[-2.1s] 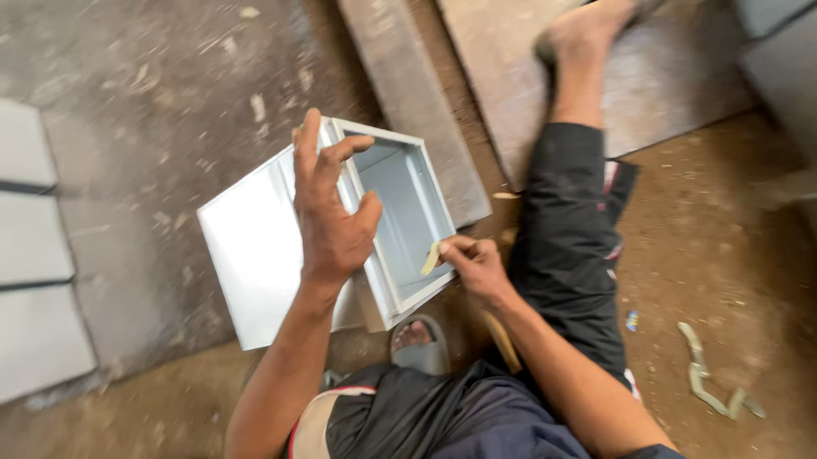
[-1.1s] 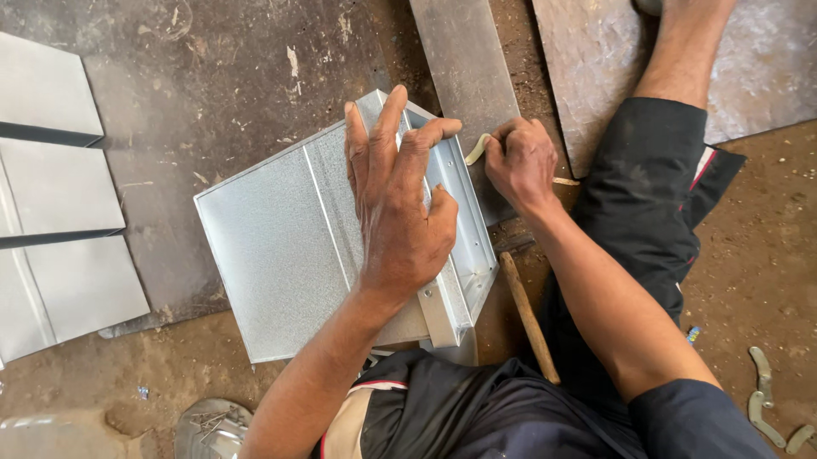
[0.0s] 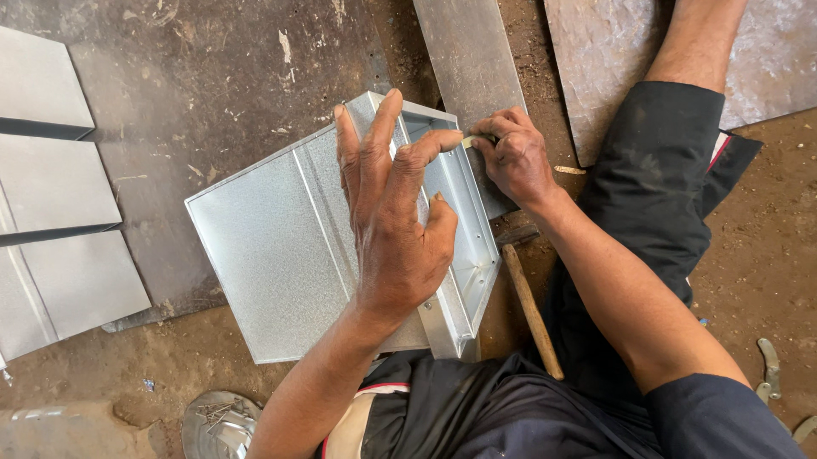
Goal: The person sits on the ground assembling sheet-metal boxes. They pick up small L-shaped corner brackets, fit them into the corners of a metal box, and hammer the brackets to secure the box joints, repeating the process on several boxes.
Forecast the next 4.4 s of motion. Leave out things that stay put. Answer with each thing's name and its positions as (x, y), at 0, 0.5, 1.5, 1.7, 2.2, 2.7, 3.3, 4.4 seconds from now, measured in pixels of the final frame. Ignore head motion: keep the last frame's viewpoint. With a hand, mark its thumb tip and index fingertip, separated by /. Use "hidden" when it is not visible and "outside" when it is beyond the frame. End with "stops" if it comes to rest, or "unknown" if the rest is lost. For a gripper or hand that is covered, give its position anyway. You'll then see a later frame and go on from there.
open sheet-metal box: (340, 229) (337, 229) (330, 247) (323, 248) stops
curved brass latch strip: (475, 140) (470, 139) (476, 165) (476, 168) (471, 169) (473, 166) (468, 170) (466, 166)
wooden-handled hammer: (529, 302) (529, 302) (540, 224) (496, 186) (488, 181) (486, 177) (480, 184) (478, 175)
left hand: (425, 199)/(448, 142) (430, 195)/(451, 128) (418, 162)/(399, 114) (421, 166)/(399, 103) (425, 172)/(401, 110) (421, 167)/(392, 100) (428, 161)/(389, 94) (427, 152)/(387, 87)
right hand: (475, 141)/(474, 137) (469, 136)/(475, 140) (544, 283)/(565, 266) (521, 219)/(543, 236) (510, 206)/(534, 218) (511, 217)/(523, 210) (501, 208)/(519, 211) (502, 199)/(521, 207)

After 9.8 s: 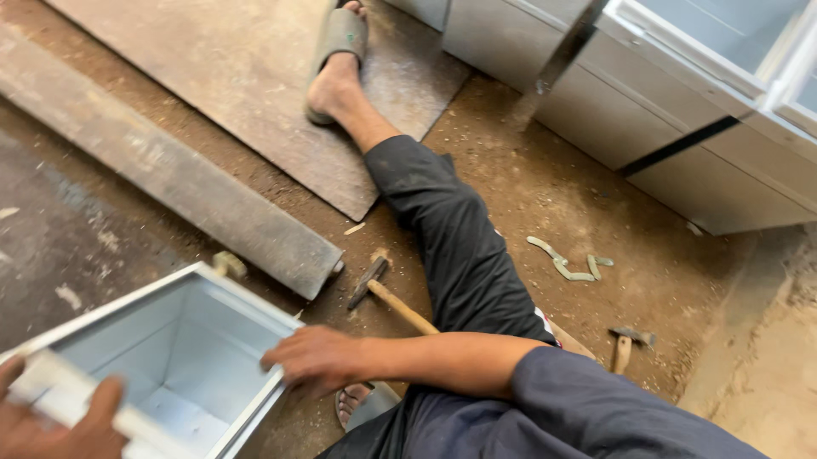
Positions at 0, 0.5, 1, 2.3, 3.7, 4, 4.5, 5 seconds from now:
open sheet-metal box: (153, 370) (179, 344) (814, 54) outside hidden hidden hidden hidden
curved brass latch strip: (229, 264) (245, 236) hidden hidden hidden hidden hidden hidden
right hand: (294, 403)/(294, 381) (312, 436)/(297, 421) outside (743, 126)/outside (343, 378)/(347, 366) (256, 430)/(265, 406) (268, 429)/(264, 406) (273, 427)/(269, 404)

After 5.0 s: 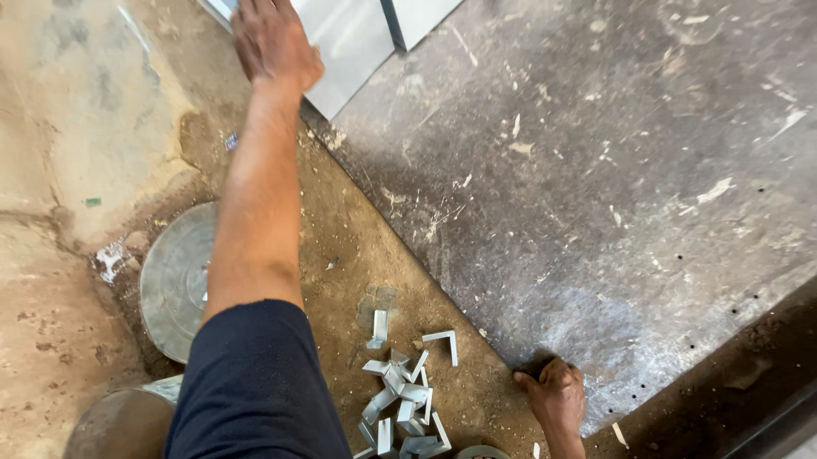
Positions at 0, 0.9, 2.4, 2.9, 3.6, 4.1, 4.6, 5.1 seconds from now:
open sheet-metal box: (325, 45) (577, 300) (673, 392) (673, 392) (673, 392) (673, 392) (673, 392) (714, 416)
L-shaped metal corner bracket: (447, 339) (447, 339) (454, 354) outside outside outside outside outside
left hand: (315, 42)/outside (536, 406)/(511, 382) (441, 355)/(446, 344) outside outside outside outside outside
right hand: (516, 377)/(544, 385) outside outside outside outside outside outside outside

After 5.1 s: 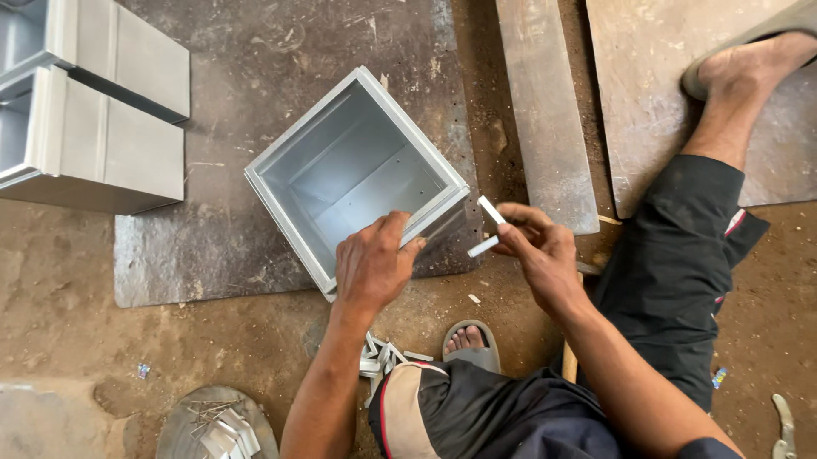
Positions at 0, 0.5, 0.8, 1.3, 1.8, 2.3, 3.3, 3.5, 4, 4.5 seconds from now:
wooden-handled hammer: (569, 351) (569, 351) (569, 351) (569, 351) (574, 302) (580, 254) (537, 197) (534, 185) (530, 164) (493, 173)
open sheet-metal box: (355, 181) (361, 173) (356, 171) (357, 168) (363, 161) (352, 173) (355, 179) (351, 178) (343, 185) (336, 192)
L-shaped metal corner bracket: (493, 227) (471, 213) (474, 219) (472, 200) (474, 149) (468, 148) (460, 146) (452, 139) (433, 129) (423, 133)
left hand: (422, 241)/(406, 213) (456, 239)/(487, 174) (451, 237)/(488, 183) (452, 223)/(491, 167) (467, 177)/(479, 112) (458, 177)/(470, 137) (457, 174)/(458, 106) (450, 170)/(451, 103) (439, 157)/(434, 96) (426, 161)/(426, 104)
right hand: (504, 226)/(499, 212) (476, 215)/(478, 194) (484, 223)/(476, 196) (487, 208)/(479, 202) (489, 271)/(497, 267) (563, 272)/(566, 271) (529, 200)/(504, 231) (523, 196)/(501, 226) (522, 166)/(504, 204) (484, 176)/(488, 206)

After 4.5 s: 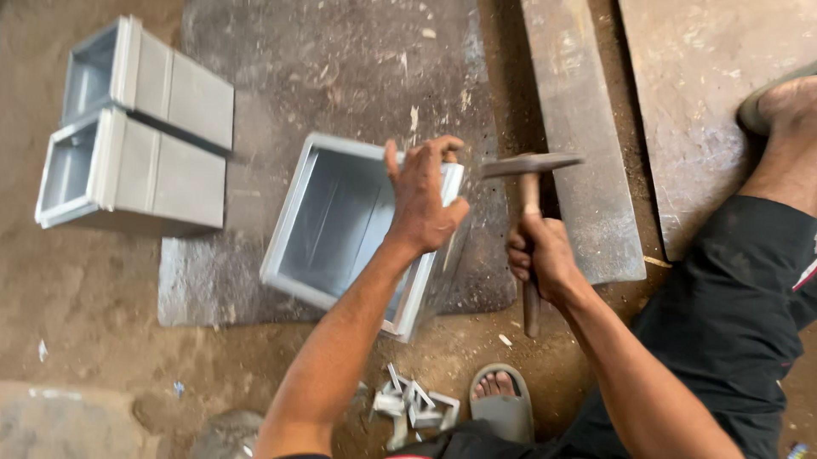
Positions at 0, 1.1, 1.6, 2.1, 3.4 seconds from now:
wooden-handled hammer: (530, 217) (547, 266) (594, 375) (594, 394) (594, 394)
open sheet-metal box: (364, 232) (376, 234) (371, 237) (419, 267) (506, 165)
L-shaped metal corner bracket: (454, 173) (484, 221) (482, 216) hidden hidden
left hand: (457, 201)/(458, 144) (474, 251)/(488, 194) (479, 240)/(488, 188) (547, 288)/(580, 238) (575, 192)/(667, 126)
right hand: (519, 215)/(523, 247) (550, 256)/(535, 294) (566, 360)/(582, 366) (551, 263)/(566, 255) (637, 245)/(638, 227)

